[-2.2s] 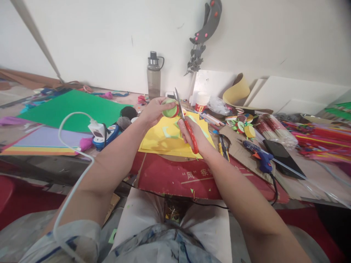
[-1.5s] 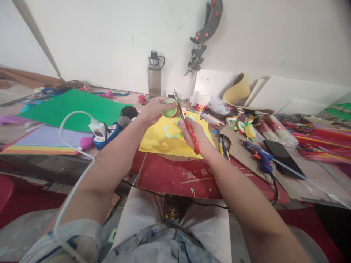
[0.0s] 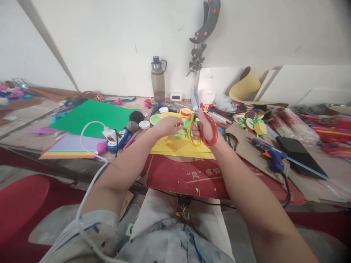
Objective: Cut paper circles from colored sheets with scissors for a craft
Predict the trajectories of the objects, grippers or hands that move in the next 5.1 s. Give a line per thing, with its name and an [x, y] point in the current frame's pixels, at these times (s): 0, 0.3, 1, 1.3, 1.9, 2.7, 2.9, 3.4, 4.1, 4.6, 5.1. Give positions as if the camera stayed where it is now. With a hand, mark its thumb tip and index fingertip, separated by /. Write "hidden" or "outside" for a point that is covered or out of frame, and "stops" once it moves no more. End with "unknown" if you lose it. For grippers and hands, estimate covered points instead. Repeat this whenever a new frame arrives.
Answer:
red and yellow handled scissors: [199, 117] [199, 118] [209, 114] [223, 108] [224, 107] [220, 106] [221, 106] [207, 110] [197, 118] stops
red cap with rough-edged green paper: hidden [187, 126] [193, 130] [196, 129] [197, 131] [194, 124] [189, 120] [182, 97] [181, 99] [181, 100] [183, 102]
left hand: [181, 127]/[182, 127] [183, 139]/[180, 139] [190, 127]/[190, 132] [197, 154]/[198, 152] [195, 130]/[186, 128] [197, 126]/[188, 127] [189, 118]/[183, 119] [178, 97]/[177, 96] [176, 102]/[173, 102] [179, 102]/[174, 107] [183, 104]/[179, 106]
right hand: [197, 105]/[192, 119] [196, 106]/[192, 119] [208, 101]/[203, 114] [223, 95]/[212, 109] [230, 91]/[213, 106] [218, 96]/[212, 109] [216, 98]/[211, 107] [199, 108]/[198, 110] [189, 114]/[188, 119] stops

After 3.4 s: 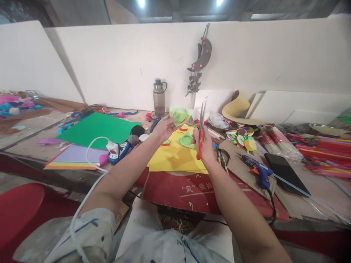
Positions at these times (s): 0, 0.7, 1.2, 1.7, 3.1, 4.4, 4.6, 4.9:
red and yellow handled scissors: [201, 130] [192, 137] [190, 137] [190, 137] [189, 137] [188, 138] stops
red cap with rough-edged green paper: [180, 117] [179, 119] [178, 120] [180, 122] [179, 122] [177, 123] stops
left hand: [176, 117]/[176, 116] [175, 121]/[172, 122] [177, 122]/[173, 126] [180, 124]/[177, 125] [174, 121]/[176, 121] [171, 120]/[174, 120] [170, 119]/[173, 119] [168, 118]/[172, 119]
right hand: [194, 129]/[194, 130] [185, 134]/[185, 137] [184, 135]/[183, 138] [183, 135]/[185, 139] [182, 135]/[184, 140] [181, 137]/[184, 143] stops

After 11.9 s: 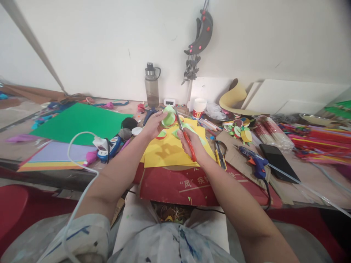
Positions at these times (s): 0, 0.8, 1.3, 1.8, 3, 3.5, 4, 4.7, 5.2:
left hand: [171, 111]/[170, 114] [172, 111]/[169, 114] [172, 110]/[168, 114] [169, 108]/[168, 113] [171, 110]/[170, 115] [171, 111]/[170, 115] [172, 110]/[170, 116] [167, 106]/[168, 111] [166, 105]/[169, 112]

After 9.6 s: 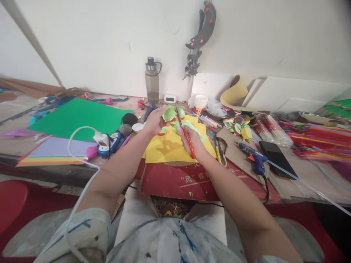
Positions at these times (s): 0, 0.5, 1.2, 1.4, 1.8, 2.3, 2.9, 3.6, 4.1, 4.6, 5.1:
left hand: [169, 102]/[169, 110] [168, 101]/[167, 109] [177, 109]/[173, 114] [179, 111]/[175, 115] [179, 111]/[173, 115] [177, 111]/[172, 114] [174, 109]/[169, 111] [175, 110]/[173, 112] [173, 110]/[170, 110] [176, 108]/[171, 107] [178, 109]/[171, 109]
right hand: [176, 127]/[182, 136] [174, 128]/[182, 137] [178, 125]/[182, 134] [177, 126]/[183, 134] [177, 126]/[182, 134] [176, 127]/[184, 136] [173, 128]/[182, 137] [176, 129]/[183, 134] [175, 131]/[182, 134] [178, 128]/[178, 128] [177, 127]/[180, 132]

